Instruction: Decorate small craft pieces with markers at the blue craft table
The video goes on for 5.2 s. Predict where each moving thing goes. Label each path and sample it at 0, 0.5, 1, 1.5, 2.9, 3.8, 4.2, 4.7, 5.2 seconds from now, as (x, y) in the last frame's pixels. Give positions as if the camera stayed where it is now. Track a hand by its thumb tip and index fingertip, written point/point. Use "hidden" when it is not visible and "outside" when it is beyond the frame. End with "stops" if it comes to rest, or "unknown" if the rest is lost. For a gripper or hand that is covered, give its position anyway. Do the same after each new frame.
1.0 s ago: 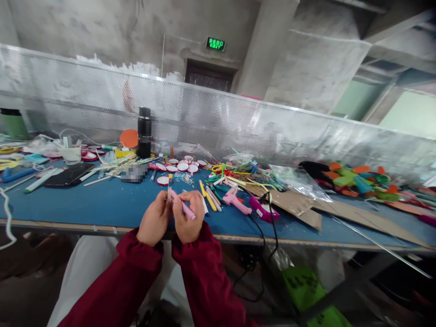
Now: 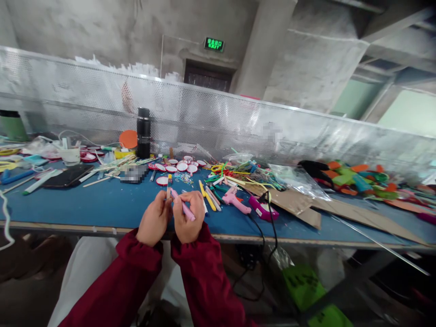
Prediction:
pink marker: (183, 205) (183, 204) (184, 204) (183, 205) (182, 206) (185, 204) (184, 217) (183, 219) (183, 213)
wooden craft stick with colored stripes: (169, 188) (169, 188) (169, 187) (169, 188) (169, 188) (164, 186) (158, 187) (162, 187) (164, 186)
left hand: (172, 200)/(171, 204) (171, 200)/(171, 204) (171, 199)/(171, 205) (172, 199)/(173, 203) (172, 199)/(172, 204) (170, 197)/(170, 200) stops
right hand: (180, 198)/(180, 202) (181, 198)/(180, 202) (180, 198)/(180, 202) (180, 198)/(180, 203) (178, 199)/(178, 205) (182, 198)/(181, 201) (182, 211)/(182, 219) (177, 212)/(179, 219) (175, 206)/(176, 213)

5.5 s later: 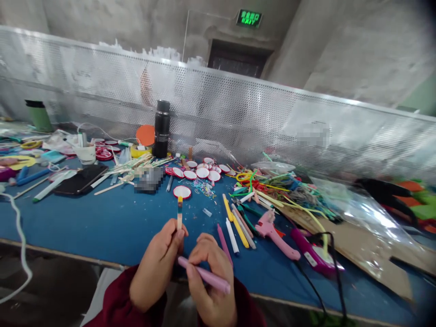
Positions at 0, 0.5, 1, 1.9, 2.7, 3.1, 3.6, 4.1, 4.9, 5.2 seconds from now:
pink marker: (204, 274) (205, 269) (231, 265) (232, 254) (231, 242) (234, 243) (226, 260) (218, 259) stops
wooden craft stick with colored stripes: (180, 216) (187, 223) (200, 218) (197, 215) (195, 201) (195, 210) (197, 222) stops
left hand: (183, 231)/(187, 237) (188, 237)/(190, 245) (201, 233)/(203, 242) (202, 228)/(202, 238) (196, 212)/(197, 218) (199, 223)/(199, 222) (202, 238)/(198, 244) (201, 241)/(197, 250) stops
right hand: (192, 265)/(191, 268) (192, 257)/(190, 261) (224, 251)/(217, 262) (224, 255)/(222, 236) (224, 234)/(222, 221) (228, 233)/(224, 223) (219, 245)/(218, 249) (212, 245)/(211, 249) stops

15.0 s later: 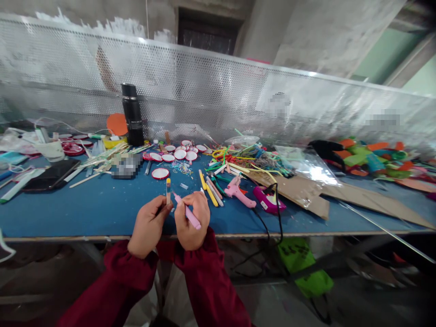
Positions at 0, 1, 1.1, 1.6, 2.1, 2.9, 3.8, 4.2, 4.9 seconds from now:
right hand: (183, 202)/(181, 207) (182, 202)/(181, 207) (182, 202)/(181, 207) (182, 204)/(180, 208) (182, 202)/(179, 200) (177, 202)/(177, 200) (179, 201)/(179, 207) (177, 201)/(177, 208) (175, 203)/(176, 208)

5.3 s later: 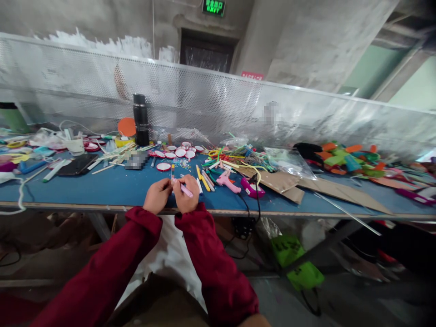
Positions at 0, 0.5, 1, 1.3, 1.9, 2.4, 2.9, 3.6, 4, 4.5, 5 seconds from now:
right hand: (177, 179)/(178, 185) (177, 179)/(178, 185) (178, 179)/(178, 185) (178, 180)/(178, 186) (182, 178)/(181, 180) (178, 178)/(178, 175) (179, 178)/(180, 175) (180, 181)/(181, 184) stops

